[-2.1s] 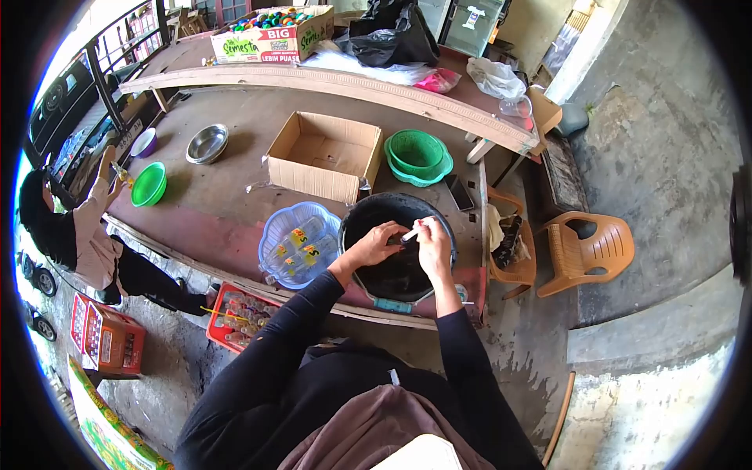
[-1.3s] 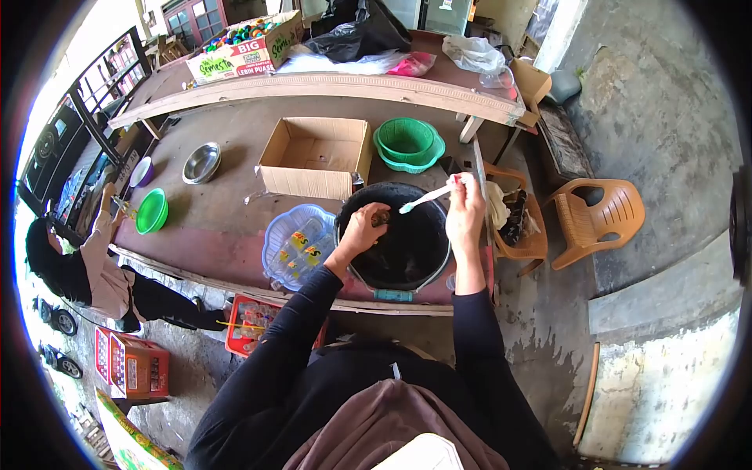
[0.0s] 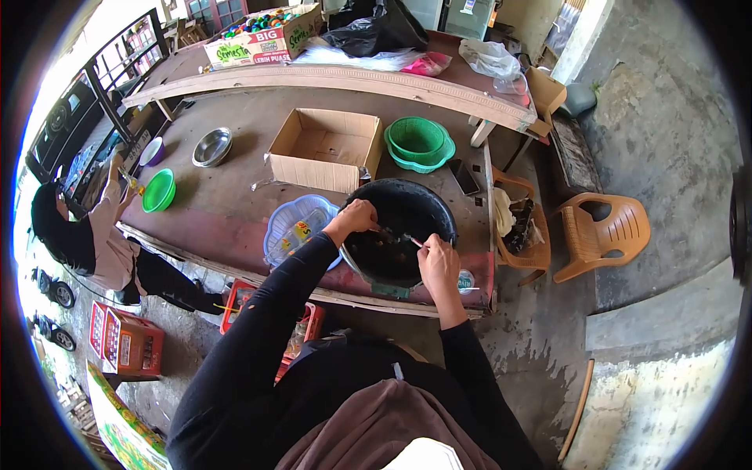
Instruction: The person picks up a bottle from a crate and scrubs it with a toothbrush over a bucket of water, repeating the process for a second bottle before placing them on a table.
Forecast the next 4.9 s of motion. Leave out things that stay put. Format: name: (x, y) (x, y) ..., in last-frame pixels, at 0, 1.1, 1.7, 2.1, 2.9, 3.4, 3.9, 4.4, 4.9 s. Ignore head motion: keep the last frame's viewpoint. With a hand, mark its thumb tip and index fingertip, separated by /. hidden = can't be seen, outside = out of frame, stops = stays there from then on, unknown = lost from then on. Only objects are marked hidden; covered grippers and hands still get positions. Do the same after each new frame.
pink and white toothbrush: (419, 244) (387, 236) (407, 231) (390, 238) (402, 235) (374, 238) (407, 233) (401, 244) (415, 235)
clear glass bottle with yellow label: (378, 237) (356, 226) (359, 237) (357, 240) (352, 232) (346, 233) (359, 239) (372, 262) (378, 260)
left hand: (378, 227)/(375, 218) (346, 234)/(347, 218) (336, 260)/(342, 246) (331, 271)/(340, 256) (336, 239)/(325, 233) (332, 232)/(325, 232) (347, 256)/(342, 243) (353, 290)/(359, 282) (354, 289)/(366, 278)
right hand: (423, 246)/(428, 244) (401, 253)/(398, 240) (415, 240)/(414, 235) (408, 248)/(407, 242) (413, 242)/(411, 237) (393, 251)/(391, 245) (421, 241)/(418, 236) (417, 245)/(414, 241) (428, 237)/(425, 234)

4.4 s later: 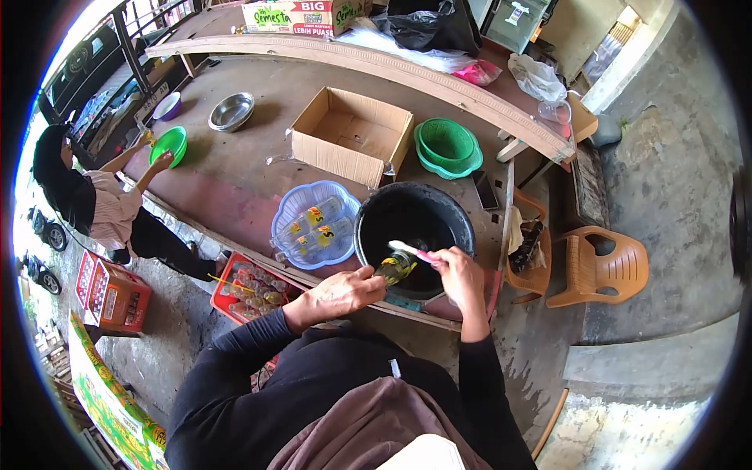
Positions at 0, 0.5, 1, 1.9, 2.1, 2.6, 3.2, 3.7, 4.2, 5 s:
pink and white toothbrush: (421, 255) (436, 247) (415, 254) (412, 254) (439, 259) (430, 253) (431, 251) (424, 254) (435, 249) (436, 246)
clear glass bottle with yellow label: (391, 270) (398, 269) (379, 253) (383, 254) (389, 254) (390, 256) (400, 264) (402, 268) (387, 249) (400, 225)
left hand: (367, 296)/(375, 289) (368, 295)/(383, 287) (379, 261)/(369, 251) (368, 242)/(353, 248) (370, 243)/(355, 248) (373, 270)/(367, 262) (378, 296)/(385, 291) (376, 301)/(384, 292) (377, 252)/(366, 245) (402, 224)/(399, 208)

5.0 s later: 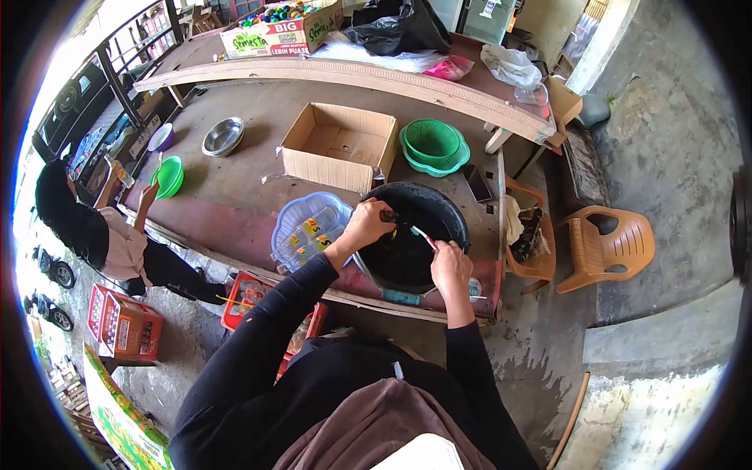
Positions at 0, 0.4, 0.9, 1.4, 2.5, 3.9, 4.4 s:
pink and white toothbrush: (429, 241) (433, 248) (429, 254) (427, 226) (431, 240) (415, 236) (406, 238)
clear glass bottle with yellow label: (391, 224) (399, 223) (395, 219) (392, 216) (400, 233) (372, 244) (373, 242)
left hand: (393, 223)/(389, 208) (402, 228)/(401, 211) (398, 233)/(386, 216) (401, 208)/(389, 199) (406, 234)/(400, 220) (365, 264)/(362, 249) (366, 273)/(371, 257)
right hand: (439, 248)/(439, 245) (442, 254)/(443, 249) (436, 255)/(436, 256) (434, 237)/(435, 228) (447, 252)/(444, 244) (423, 240)/(422, 237) (418, 245)/(416, 240)

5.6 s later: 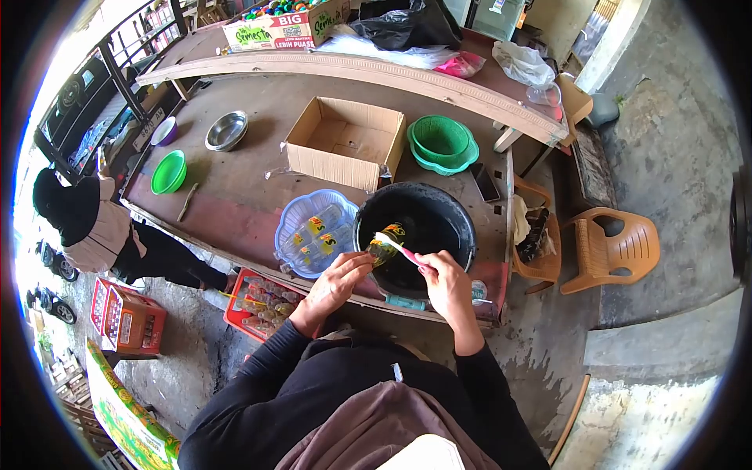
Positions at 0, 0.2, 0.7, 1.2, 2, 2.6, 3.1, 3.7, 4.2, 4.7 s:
pink and white toothbrush: (407, 253) (432, 240) (422, 267) (445, 267) (416, 265) (396, 267) (443, 254) (438, 252) (418, 249) (414, 249)
clear glass bottle with yellow label: (382, 248) (387, 252) (400, 276) (391, 268) (380, 249) (381, 247) (380, 251) (391, 276) (389, 271) (384, 255)
left hand: (357, 275)/(370, 264) (354, 288)/(371, 276) (361, 305)/(380, 292) (359, 286)/(357, 273) (336, 255)/(328, 268) (328, 252)/(323, 261) (326, 257)/(324, 265) (374, 309)/(373, 303) (381, 308)/(382, 301) (379, 255)/(371, 243)
right hand: (423, 263)/(420, 257) (444, 248)/(442, 242) (441, 272)/(437, 267) (458, 279)/(456, 269) (428, 285)/(429, 272) (411, 287)/(408, 273) (446, 271)/(448, 259) (449, 259)/(445, 250) (433, 250)/(428, 246) (428, 253)/(423, 250)

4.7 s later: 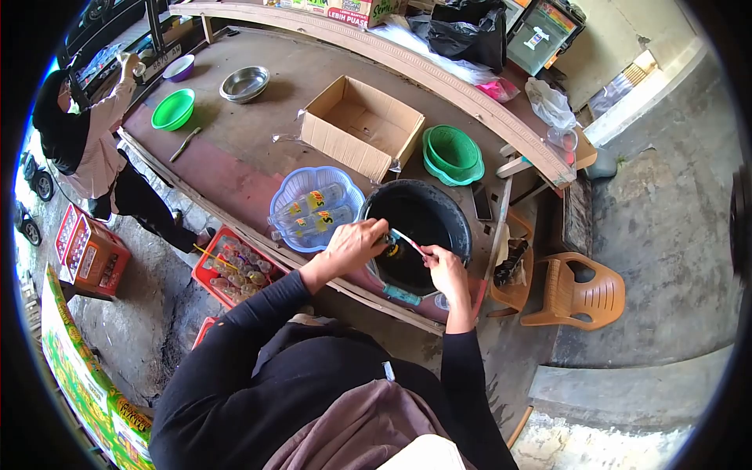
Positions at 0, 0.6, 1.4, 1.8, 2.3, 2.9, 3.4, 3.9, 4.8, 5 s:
pink and white toothbrush: (415, 246) (412, 238) (416, 247) (413, 243) (413, 245) (422, 243) (447, 246) (456, 280) (420, 248) (421, 248)
clear glass bottle with yellow label: (390, 244) (392, 229) (396, 234) (395, 230) (395, 236) (402, 232) (384, 220) (358, 216) (333, 204) (314, 184)
left hand: (385, 243)/(381, 230) (389, 218)/(392, 205) (399, 220)/(392, 209) (395, 220)/(395, 208) (398, 225)/(386, 214) (407, 220)/(400, 210) (374, 211)/(374, 199) (319, 211)/(315, 203) (288, 198)/(286, 194) (264, 177)/(262, 173)
right hand: (428, 253)/(423, 249) (420, 248)/(420, 244) (421, 257)/(422, 254) (421, 255)/(422, 250) (419, 256)/(419, 252) (427, 260)/(428, 256) (452, 264)/(454, 253) (463, 294)/(464, 282) (427, 262)/(430, 249) (427, 262)/(430, 250)

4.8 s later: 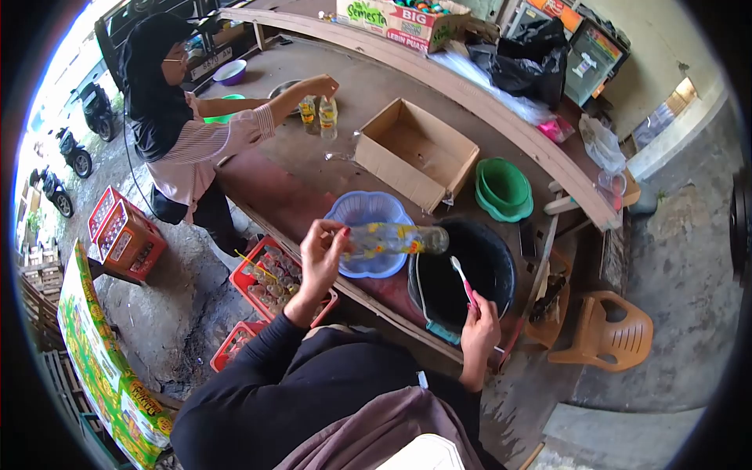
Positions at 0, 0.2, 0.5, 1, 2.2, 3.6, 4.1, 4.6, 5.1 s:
pink and white toothbrush: (468, 288) (468, 288) (467, 287) (468, 284) (469, 287) (469, 288) (467, 288) (469, 289) (472, 222)
clear glass bottle with yellow label: (389, 240) (373, 220) (358, 195) (367, 187) (392, 167) (378, 154) (362, 143) (356, 147) (344, 149)
left hand: (344, 229)/(342, 225) (322, 207)/(319, 202) (326, 176)/(321, 174) (354, 159)/(350, 154) (406, 143)/(400, 138) (387, 128)/(380, 126) (376, 117)/(367, 116) (365, 121)/(356, 119) (349, 125)/(339, 126)
right hand: (473, 303)/(477, 290) (472, 302)/(476, 290) (472, 303)/(476, 292) (473, 302)/(478, 291) (473, 303)/(478, 292) (473, 302)/(478, 293) (471, 302)/(476, 293) (472, 304)/(479, 293) (480, 237)/(486, 229)

